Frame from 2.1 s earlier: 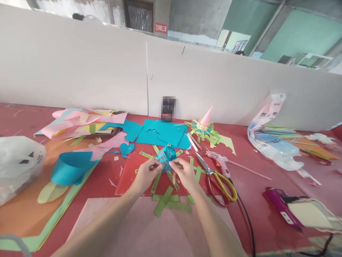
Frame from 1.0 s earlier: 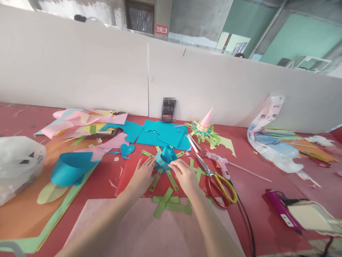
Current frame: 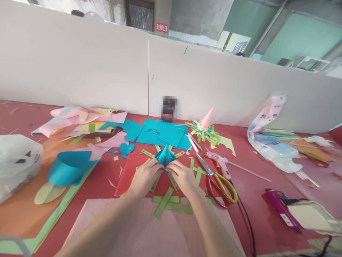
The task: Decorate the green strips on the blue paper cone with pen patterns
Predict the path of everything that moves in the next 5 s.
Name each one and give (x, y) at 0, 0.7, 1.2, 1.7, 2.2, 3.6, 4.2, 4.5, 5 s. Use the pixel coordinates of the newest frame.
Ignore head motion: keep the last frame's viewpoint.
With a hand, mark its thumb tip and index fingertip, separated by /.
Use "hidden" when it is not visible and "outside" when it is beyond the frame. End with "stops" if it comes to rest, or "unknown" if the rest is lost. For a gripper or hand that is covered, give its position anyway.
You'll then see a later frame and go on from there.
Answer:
patterned blue paper band: (166, 163) (166, 164) (167, 164) (165, 164) (166, 164) (173, 161) (173, 169) (172, 172) (170, 171)
left hand: (162, 168)/(164, 169) (161, 167)/(163, 171) (162, 167)/(164, 167) (150, 159)/(155, 152) (161, 170)/(159, 151) (155, 164)/(160, 156) (155, 167)/(159, 170) (153, 168)/(156, 171) (154, 166)/(158, 167)
right hand: (167, 169)/(164, 170) (173, 168)/(173, 170) (170, 170)/(168, 172) (168, 170)/(166, 173) (168, 170)/(166, 169) (178, 165)/(175, 157) (176, 174)/(172, 176) (175, 179)/(171, 181) (170, 173)/(166, 173)

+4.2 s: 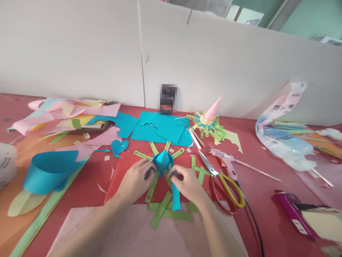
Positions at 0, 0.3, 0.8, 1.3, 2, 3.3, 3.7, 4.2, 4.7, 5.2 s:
patterned blue paper band: (172, 171) (170, 175) (168, 174) (168, 176) (162, 173) (164, 173) stops
left hand: (151, 170)/(155, 172) (148, 171)/(152, 174) (149, 168)/(154, 169) (146, 172)/(158, 175) (151, 174)/(151, 178) (158, 176)/(157, 176) (159, 175)/(158, 172) (157, 174)/(158, 176) (160, 175)/(159, 176) (154, 165)/(156, 157)
right hand: (175, 177)/(171, 179) (174, 183)/(170, 186) (168, 176)/(163, 176) (177, 177)/(170, 174) (171, 176)/(173, 178) (171, 177)/(170, 177) (168, 180)/(168, 178) (168, 176)/(167, 178) stops

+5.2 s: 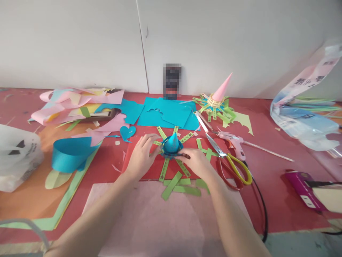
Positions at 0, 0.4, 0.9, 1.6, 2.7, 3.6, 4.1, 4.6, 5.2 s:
left hand: (161, 147)/(162, 140) (170, 156)/(169, 136) (167, 153)/(166, 139) (167, 157)/(168, 158) (166, 153)/(168, 155) (170, 153)/(169, 135) stops

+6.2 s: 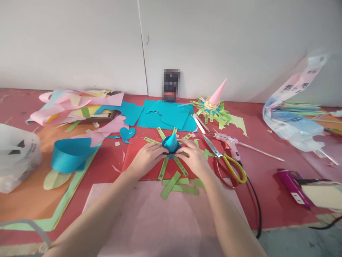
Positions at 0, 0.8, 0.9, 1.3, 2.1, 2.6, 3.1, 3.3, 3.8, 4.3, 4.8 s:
patterned blue paper band: (172, 152) (171, 153) (171, 153) (171, 152) (172, 153) (169, 147) stops
pink hot glue gun: (230, 143) (230, 143) (230, 143) (230, 143) (242, 139) (231, 148) (207, 153) (200, 153) (197, 153) (203, 151) (212, 150)
right hand: (176, 154)/(175, 155) (178, 154)/(176, 156) (178, 154)/(177, 156) (193, 147)/(192, 144) (243, 140)/(245, 143) (219, 155)/(232, 156) (202, 161)/(213, 157) (196, 161)/(206, 158) (196, 161)/(204, 157) (200, 159)/(207, 157) (204, 156)/(220, 155)

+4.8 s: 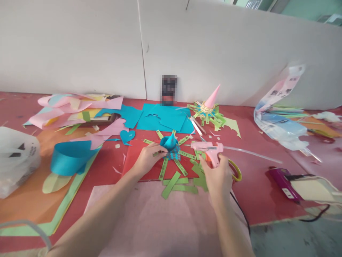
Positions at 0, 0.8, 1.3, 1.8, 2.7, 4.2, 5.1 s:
patterned blue paper band: (168, 146) (168, 146) (168, 145) (171, 152) stops
pink hot glue gun: (209, 149) (237, 152) stops
right hand: (202, 156)/(217, 155) (231, 146)/(236, 147) (181, 148)/(176, 147) (175, 157)/(175, 149) (176, 153)/(177, 152) (176, 153)/(176, 154) (175, 155)/(175, 154)

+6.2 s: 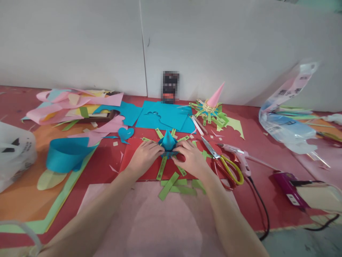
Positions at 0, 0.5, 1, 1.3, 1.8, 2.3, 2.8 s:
patterned blue paper band: (169, 152) (169, 152) (170, 152) (170, 152) (170, 152) (170, 151) (172, 140)
left hand: (163, 152)/(163, 154) (167, 155)/(166, 155) (166, 154)/(165, 155) (166, 155)/(166, 154) (166, 156)/(167, 154) (164, 155)/(166, 154) (157, 143)/(158, 143)
right hand: (174, 156)/(173, 154) (173, 156)/(171, 156) (173, 156)/(171, 155) (174, 156)/(171, 153) (174, 156)/(172, 153) (175, 155)/(173, 153) (181, 148)/(185, 146)

